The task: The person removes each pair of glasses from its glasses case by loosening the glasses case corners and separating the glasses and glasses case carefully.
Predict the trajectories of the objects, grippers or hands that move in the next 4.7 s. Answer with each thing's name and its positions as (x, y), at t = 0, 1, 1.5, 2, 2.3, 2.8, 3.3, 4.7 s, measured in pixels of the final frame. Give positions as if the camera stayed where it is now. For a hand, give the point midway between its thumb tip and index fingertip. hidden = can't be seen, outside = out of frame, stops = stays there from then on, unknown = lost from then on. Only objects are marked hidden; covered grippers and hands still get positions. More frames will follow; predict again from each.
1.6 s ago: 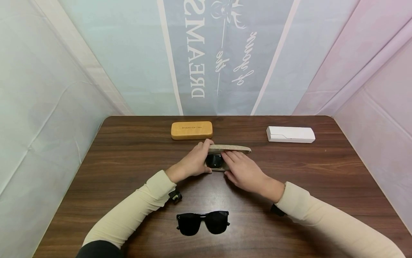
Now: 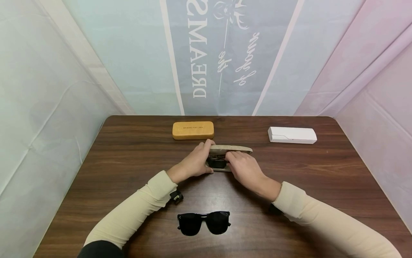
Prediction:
tortoiseshell sunglasses: (227, 161) (235, 164) (240, 169) (247, 180) (252, 187) (259, 199) (264, 208) (267, 213)
right hand: (231, 163) (242, 167) (246, 173) (252, 181) (258, 188) (265, 201) (270, 208) (273, 216)

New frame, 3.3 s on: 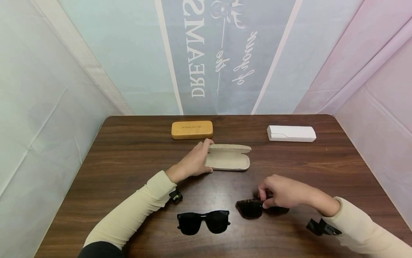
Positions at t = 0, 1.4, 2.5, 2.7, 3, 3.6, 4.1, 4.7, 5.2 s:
tortoiseshell sunglasses: (263, 207) (266, 212) stops
right hand: (268, 208) (272, 215) (275, 217) (275, 217) (270, 211) (253, 191) (248, 179) (244, 160) (242, 151)

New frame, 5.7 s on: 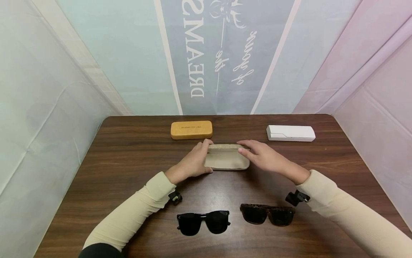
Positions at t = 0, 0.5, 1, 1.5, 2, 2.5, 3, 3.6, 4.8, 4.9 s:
right hand: (242, 146) (242, 145) (241, 145) (239, 147) (239, 149) (238, 149) (239, 152) (238, 154) (238, 158) (238, 158)

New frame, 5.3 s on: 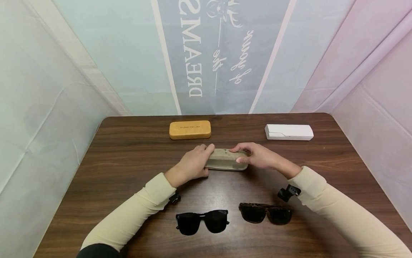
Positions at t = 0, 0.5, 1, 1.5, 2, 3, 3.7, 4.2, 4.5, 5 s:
beige glasses case: (226, 159) (226, 159) (226, 160) (226, 160) (226, 161) (221, 157) (207, 150) (196, 149) (193, 148) (190, 149)
left hand: (212, 163) (212, 163) (211, 164) (215, 166) (215, 165) (212, 161) (198, 154) (187, 152) (185, 151) (181, 152)
right hand: (237, 157) (237, 158) (238, 166) (238, 166) (238, 162) (236, 159) (222, 151) (210, 150) (207, 150) (204, 151)

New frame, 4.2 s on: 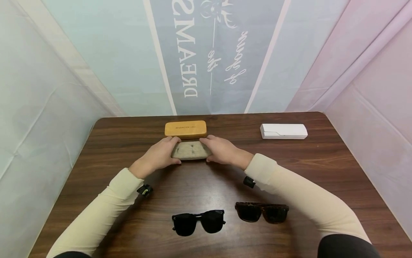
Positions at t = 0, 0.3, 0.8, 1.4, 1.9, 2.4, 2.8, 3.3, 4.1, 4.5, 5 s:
left hand: (183, 153) (180, 152) (177, 153) (178, 154) (178, 153) (179, 153) (181, 152) (186, 147) (200, 137) (211, 134) unknown
right hand: (205, 150) (202, 150) (199, 152) (199, 153) (199, 153) (200, 153) (199, 153) (202, 149) (216, 142) unknown

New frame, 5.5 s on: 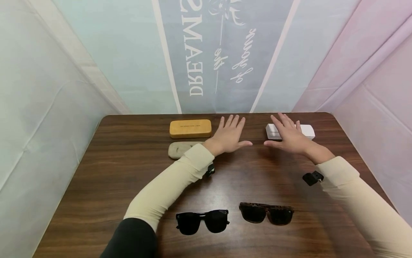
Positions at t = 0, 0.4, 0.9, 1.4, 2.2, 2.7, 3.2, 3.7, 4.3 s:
white glasses case: (290, 132) (290, 132) (290, 132) (288, 132) (287, 136) (283, 138) (278, 140) (266, 149) (249, 161)
left hand: (252, 129) (265, 130) (274, 129) (278, 135) (276, 137) (272, 138) (266, 140) (250, 151) (232, 164)
right hand: (273, 129) (281, 129) (300, 128) (306, 132) (304, 136) (300, 138) (296, 140) (282, 150) (265, 163)

